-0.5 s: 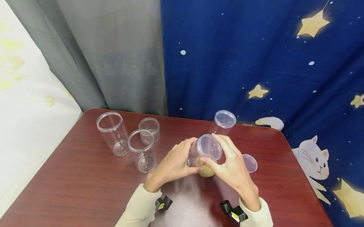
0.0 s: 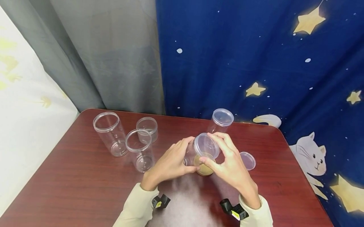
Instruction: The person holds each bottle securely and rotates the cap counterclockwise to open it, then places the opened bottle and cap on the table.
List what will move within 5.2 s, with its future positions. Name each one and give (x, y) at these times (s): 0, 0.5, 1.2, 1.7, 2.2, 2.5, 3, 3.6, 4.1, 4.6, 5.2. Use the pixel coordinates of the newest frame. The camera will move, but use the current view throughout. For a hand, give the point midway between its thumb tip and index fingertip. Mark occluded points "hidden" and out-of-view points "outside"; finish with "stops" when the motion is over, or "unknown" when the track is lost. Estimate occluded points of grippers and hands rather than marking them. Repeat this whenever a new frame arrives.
clear plastic lid: (206, 146) (206, 148) (206, 151) (207, 150) (208, 147) (209, 148) (208, 149) (208, 150) (208, 152) (208, 153) (207, 150)

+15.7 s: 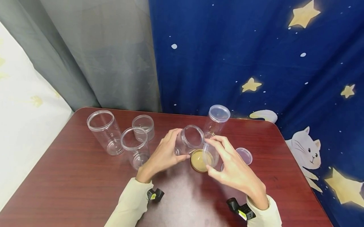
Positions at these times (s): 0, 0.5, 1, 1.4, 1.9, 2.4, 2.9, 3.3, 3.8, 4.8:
clear plastic jar: (187, 143) (184, 139) (179, 136) (176, 134) (174, 133) stops
clear plastic lid: (210, 155) (213, 162) (215, 170) (213, 177) (210, 183) (214, 185) stops
left hand: (183, 144) (180, 141) (175, 136) (172, 133) (170, 132) (168, 132) (166, 131) (167, 130) (177, 129) (204, 132)
right hand: (203, 154) (206, 162) (210, 170) (209, 178) (208, 185) (212, 184) (212, 188) stops

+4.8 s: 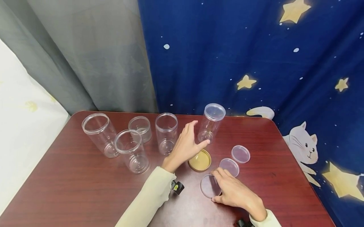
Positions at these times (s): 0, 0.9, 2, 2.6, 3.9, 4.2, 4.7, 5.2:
slim clear plastic jar: (210, 125) (211, 126) (211, 125) (207, 129) (194, 148) (195, 154) (195, 156) (194, 157)
smaller clear plastic lid: (214, 112) (215, 112) (218, 112) (214, 117) (203, 137) (206, 145) (208, 149) (206, 151)
left hand: (199, 131) (208, 123) (209, 123) (204, 128) (193, 150) (193, 156) (194, 158) (192, 159)
right hand: (208, 189) (210, 191) (209, 191) (209, 191) (213, 151) (206, 147) (202, 149) (201, 152)

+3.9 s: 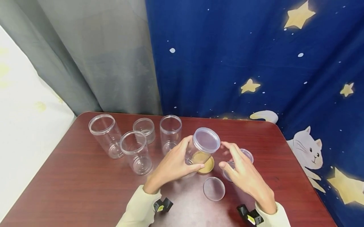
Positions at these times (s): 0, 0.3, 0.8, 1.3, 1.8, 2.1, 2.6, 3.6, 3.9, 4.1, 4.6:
slim clear plastic jar: (198, 149) (198, 155) (199, 158) (198, 159) stops
smaller clear plastic lid: (206, 139) (209, 148) (212, 151) (210, 153) (208, 154) (208, 155) (208, 156) (211, 155) (211, 156) stops
left hand: (197, 152) (197, 158) (197, 160) (195, 161) (193, 162) stops
right hand: (216, 153) (209, 149) (206, 151) (204, 154) (203, 155) (203, 156) (203, 156) (203, 154) (203, 154) (202, 155) (201, 157)

